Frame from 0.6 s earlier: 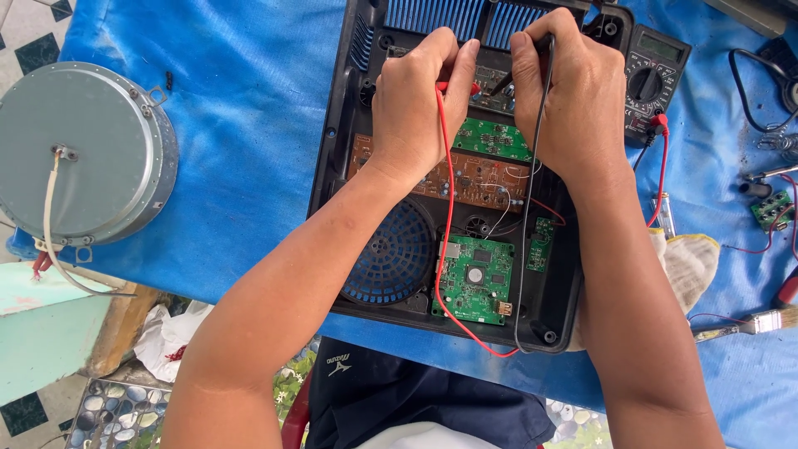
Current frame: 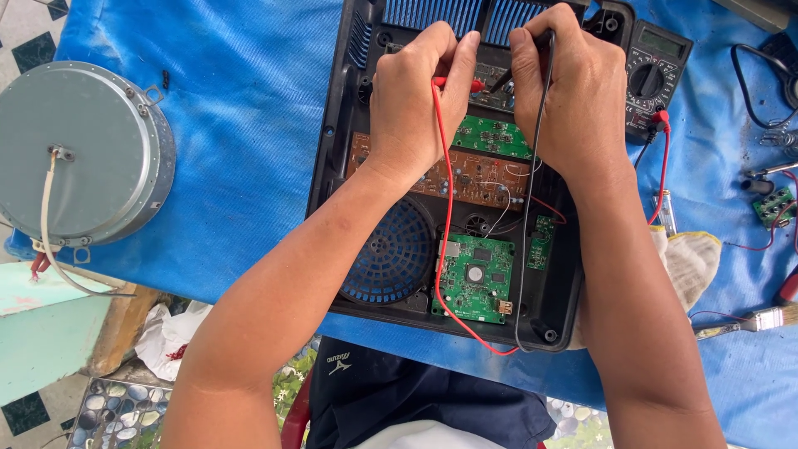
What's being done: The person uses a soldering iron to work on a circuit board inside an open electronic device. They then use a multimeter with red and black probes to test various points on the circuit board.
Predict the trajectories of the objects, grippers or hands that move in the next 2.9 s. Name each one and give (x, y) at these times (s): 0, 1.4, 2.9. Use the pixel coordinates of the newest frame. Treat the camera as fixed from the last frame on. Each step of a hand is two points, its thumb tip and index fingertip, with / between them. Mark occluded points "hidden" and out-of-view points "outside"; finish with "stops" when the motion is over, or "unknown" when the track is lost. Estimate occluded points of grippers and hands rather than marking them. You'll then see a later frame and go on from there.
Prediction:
red multimeter probe: (464, 85) (474, 108) (465, 105)
left hand: (476, 39)/(457, 77) (499, 65)/(474, 88) (492, 65)/(469, 89)

